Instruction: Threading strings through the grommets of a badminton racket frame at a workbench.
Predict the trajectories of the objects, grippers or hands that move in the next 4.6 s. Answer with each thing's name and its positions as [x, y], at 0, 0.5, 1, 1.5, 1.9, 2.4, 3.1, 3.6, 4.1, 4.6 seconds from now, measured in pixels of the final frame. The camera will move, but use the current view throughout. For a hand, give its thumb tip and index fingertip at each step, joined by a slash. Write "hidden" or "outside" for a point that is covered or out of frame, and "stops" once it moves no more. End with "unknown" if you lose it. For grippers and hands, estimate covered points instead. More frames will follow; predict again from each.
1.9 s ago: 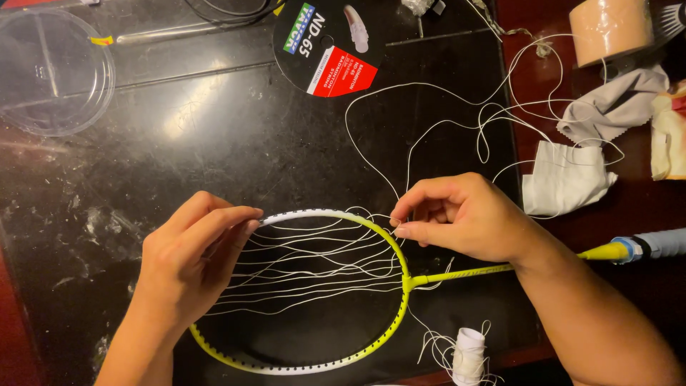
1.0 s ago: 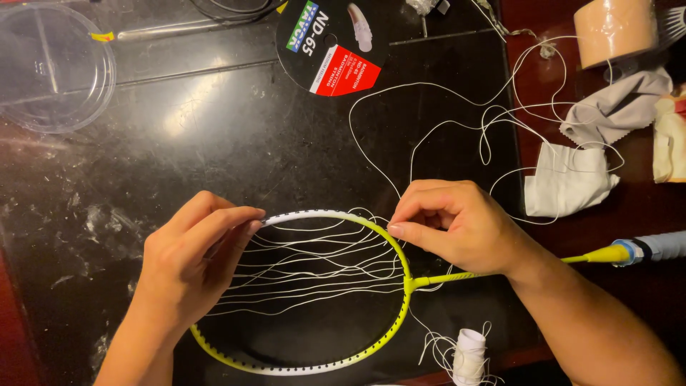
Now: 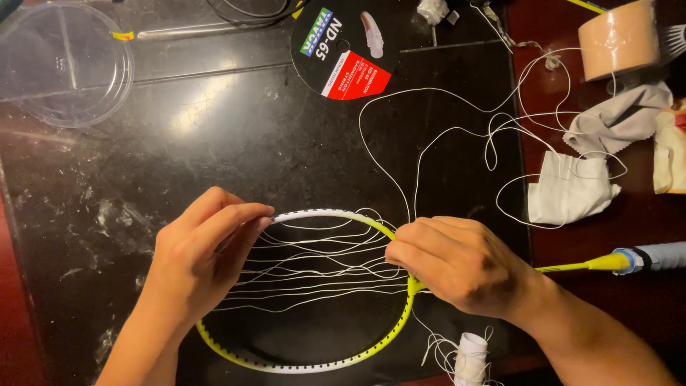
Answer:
yellow and white badminton racket: [414, 284] [412, 283] [411, 286] [412, 278] [414, 275] [411, 272] [412, 271] stops
long white racket string: [332, 263] [329, 264] [327, 265] [326, 259] [317, 258] [308, 257] stops
left hand: [260, 223]/[265, 209] [261, 221]/[261, 208] [261, 222]/[260, 209] [260, 216]/[259, 205] [245, 218]/[243, 212] [220, 210]/[210, 209] [239, 211]/[222, 217] [239, 192]/[197, 228] [222, 195]/[193, 225] [218, 225]/[216, 210]
right hand: [400, 266]/[398, 249] [409, 244]/[408, 233] [391, 259]/[386, 247] [390, 246]/[394, 239] [394, 235]/[399, 230] [392, 233]/[397, 226] [394, 229]/[394, 222] [395, 218]/[386, 211] stops

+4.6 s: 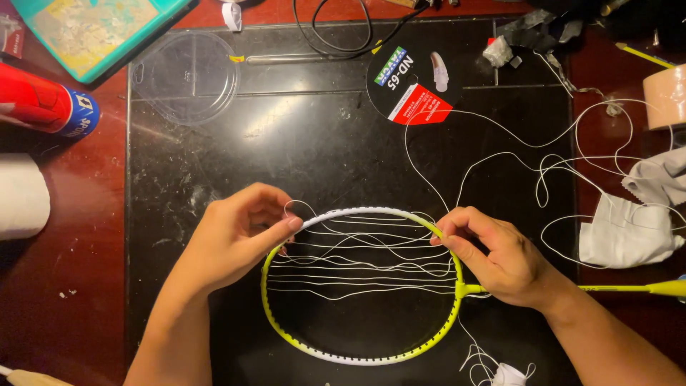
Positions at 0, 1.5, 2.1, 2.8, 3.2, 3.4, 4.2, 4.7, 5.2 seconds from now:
long white racket string: [364, 261] [379, 257] stops
left hand: [294, 223]/[293, 211] [301, 237]/[304, 231] [300, 234]/[304, 226] [300, 237]/[306, 205] [299, 235]/[307, 212] [298, 235]/[306, 213] [302, 238]/[307, 226] stops
right hand: [450, 242]/[441, 234] [464, 239]/[459, 236] [462, 234]/[461, 235] [460, 235]/[453, 234] [478, 233]/[476, 227] [457, 233]/[450, 223] [469, 236]/[499, 249] [476, 222]/[503, 238] [482, 214]/[505, 224]

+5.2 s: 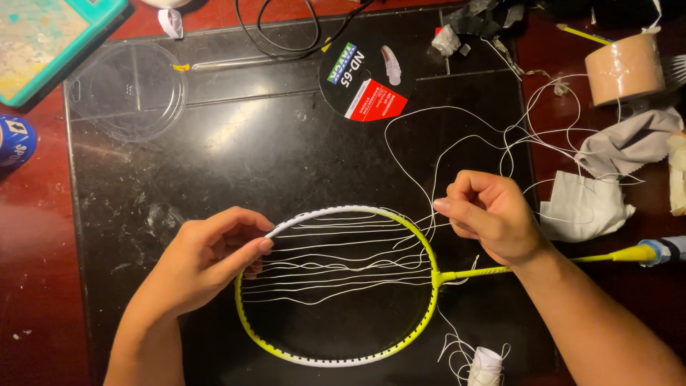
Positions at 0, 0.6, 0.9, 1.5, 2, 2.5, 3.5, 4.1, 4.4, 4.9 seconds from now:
yellow and white badminton racket: [437, 278] [436, 273] [433, 272] [432, 271] [435, 266] [434, 263] stops
long white racket string: [341, 262] [339, 257] [339, 256] [335, 254] [335, 245] [332, 242] [330, 242] [331, 239] [332, 239] [337, 228]
left hand: [266, 246]/[270, 235] [258, 240]/[273, 232] [243, 246]/[260, 241] [242, 241]/[253, 243] [212, 212]/[221, 227] [124, 182]/[136, 207] [152, 195]/[90, 185] [202, 240]/[161, 194] [232, 242]/[214, 182] [29, 209]/[8, 202]
right hand: [444, 205]/[467, 213] [445, 201]/[463, 209] [445, 198]/[463, 208] [444, 204]/[454, 197] [440, 205]/[466, 210] [425, 261]/[425, 253] [421, 256]/[426, 252] stops

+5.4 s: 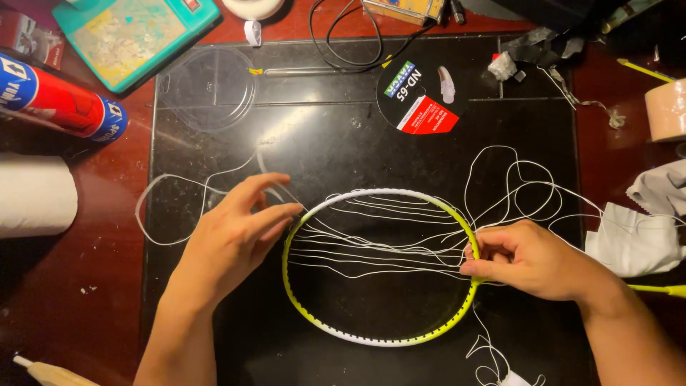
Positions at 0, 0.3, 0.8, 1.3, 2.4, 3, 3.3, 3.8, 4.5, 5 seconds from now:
left hand: [284, 224]/[293, 204] [172, 186]/[173, 179] [282, 230]/[279, 223] [213, 177]/[207, 180] [129, 190]/[124, 206] [294, 215]/[293, 215] [183, 168]/[178, 175] [105, 168]/[99, 179] [298, 218]/[294, 213] [157, 152]/[149, 169]

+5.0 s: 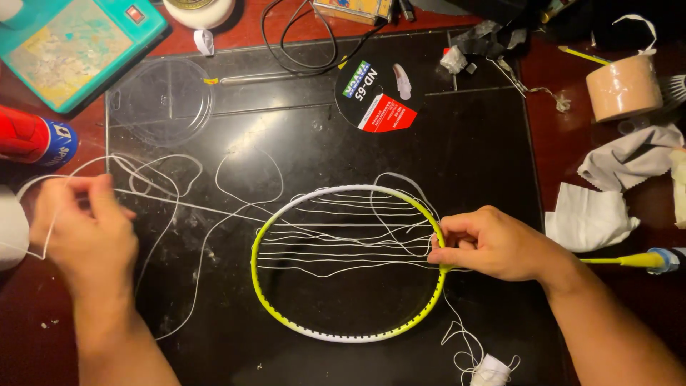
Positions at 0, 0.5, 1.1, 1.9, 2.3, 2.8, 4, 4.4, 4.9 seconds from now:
yellow and white badminton racket: [444, 267] [446, 267] [448, 265] [447, 270] [450, 268] [450, 267] [453, 272] stops
long white racket string: [348, 237] [351, 239] [349, 236] [347, 244] [353, 240] [353, 238] [355, 245] stops
left hand: [111, 176]/[104, 194] [137, 176]/[150, 178] [51, 194]/[65, 203] [160, 260]/[135, 242] [256, 235]/[257, 225] [231, 197]/[231, 202] [119, 162]/[129, 172] [184, 186]/[185, 192] [215, 194]/[191, 223]
right hand: [434, 260]/[435, 257] [435, 260]/[436, 252] [438, 255]/[446, 254] [437, 258]/[440, 254] [440, 258]/[445, 255] [440, 258]/[443, 254] [441, 262]/[450, 260] stops

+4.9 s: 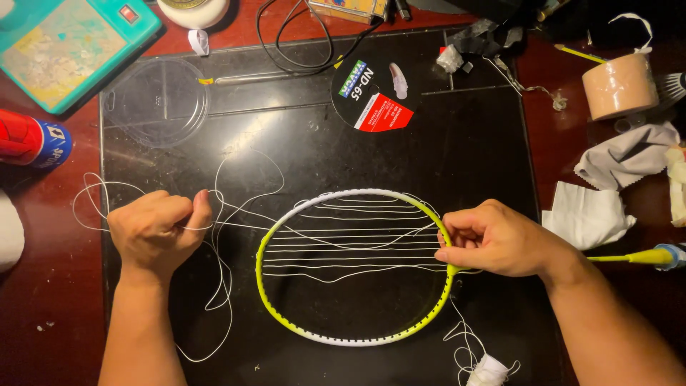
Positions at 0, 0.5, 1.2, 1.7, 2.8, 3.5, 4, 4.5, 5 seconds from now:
yellow and white badminton racket: [451, 268] [452, 264] [455, 254] [457, 254] [464, 253] [455, 254] [454, 257] [453, 255] [457, 251]
long white racket string: [354, 243] [355, 241] [357, 223] [357, 223] [357, 223] [355, 227] [354, 230] [354, 229] [351, 225]
left hand: [206, 193]/[182, 223] [169, 199]/[160, 180] [264, 246]/[262, 235] [251, 234]/[266, 214] [252, 242]/[264, 228] [245, 237]/[249, 235] [242, 242]/[250, 236] [240, 239]/[237, 238] [243, 233]/[249, 236]
right hand: [440, 258]/[448, 258] [442, 255]/[446, 254] [449, 244]/[443, 232] [470, 230]/[460, 226] [475, 240]/[471, 235] [455, 247]/[452, 233] [455, 249]/[453, 239] [457, 247]/[454, 237] [464, 230]/[453, 222]

